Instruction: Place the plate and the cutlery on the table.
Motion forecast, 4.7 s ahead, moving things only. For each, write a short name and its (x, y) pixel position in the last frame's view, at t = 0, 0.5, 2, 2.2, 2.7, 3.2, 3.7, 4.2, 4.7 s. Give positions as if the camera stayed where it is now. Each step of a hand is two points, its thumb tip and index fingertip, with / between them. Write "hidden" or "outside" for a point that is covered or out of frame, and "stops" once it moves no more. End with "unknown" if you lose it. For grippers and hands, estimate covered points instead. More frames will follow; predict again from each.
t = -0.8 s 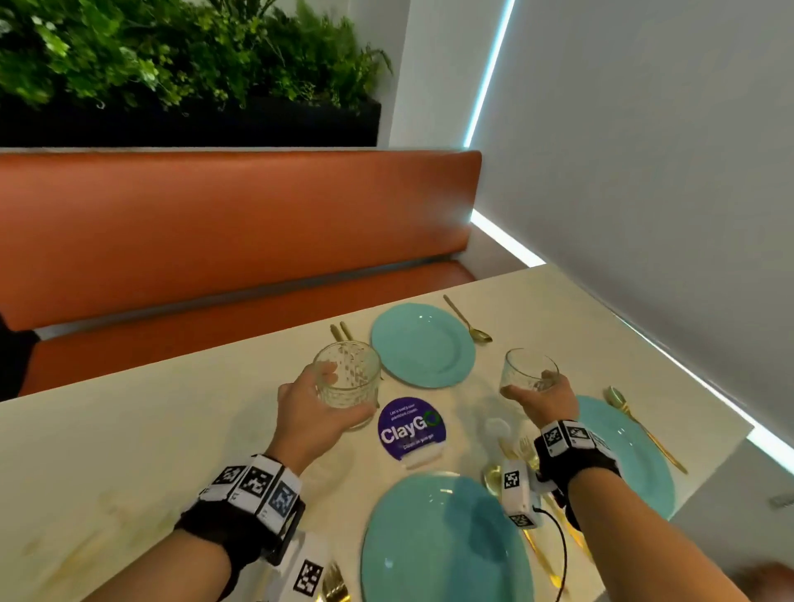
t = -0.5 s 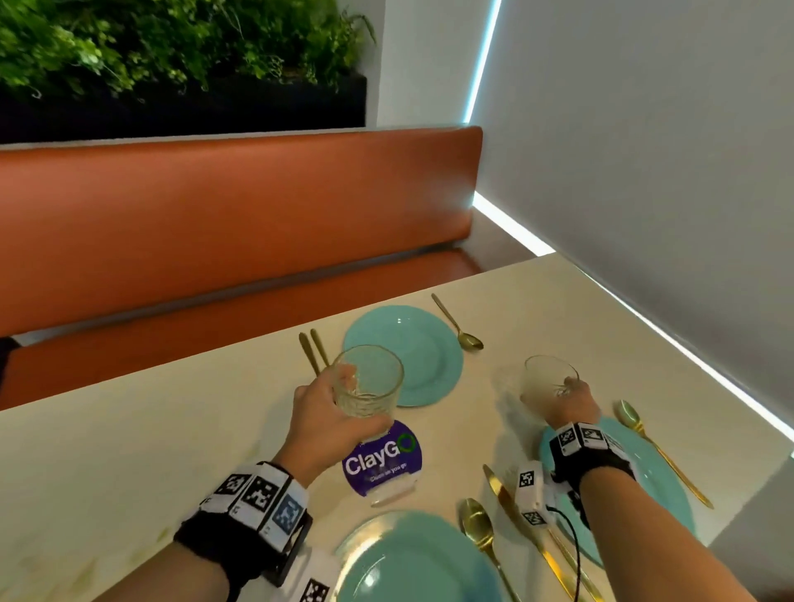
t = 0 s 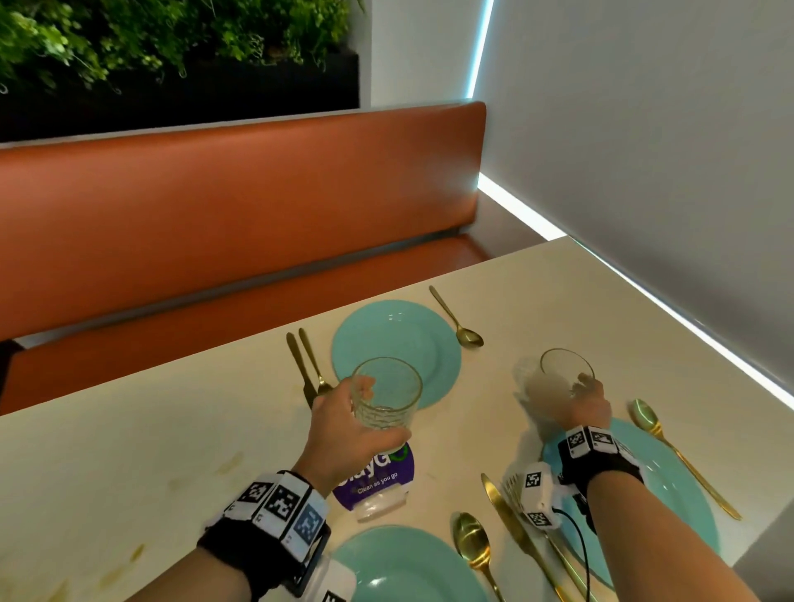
clear textured drinking glass: (386, 397) (404, 411) (461, 424) stops
clear textured drinking glass: hidden hidden outside outside outside (38, 590) (341, 484) (338, 478) (332, 494)
left hand: (413, 434)/(376, 379) (434, 447)/(400, 397) outside/(13, 588) outside outside outside/(55, 571) (177, 548)/(176, 497) (185, 516)/(187, 492) (189, 524)/(193, 501)
right hand: (561, 397)/(587, 385) (411, 472)/(445, 380) (318, 541)/(373, 480) (147, 575)/(212, 495) outside/(51, 534) outside/(114, 540) (307, 515)/(369, 475) (304, 514)/(367, 467) (293, 536)/(365, 471)

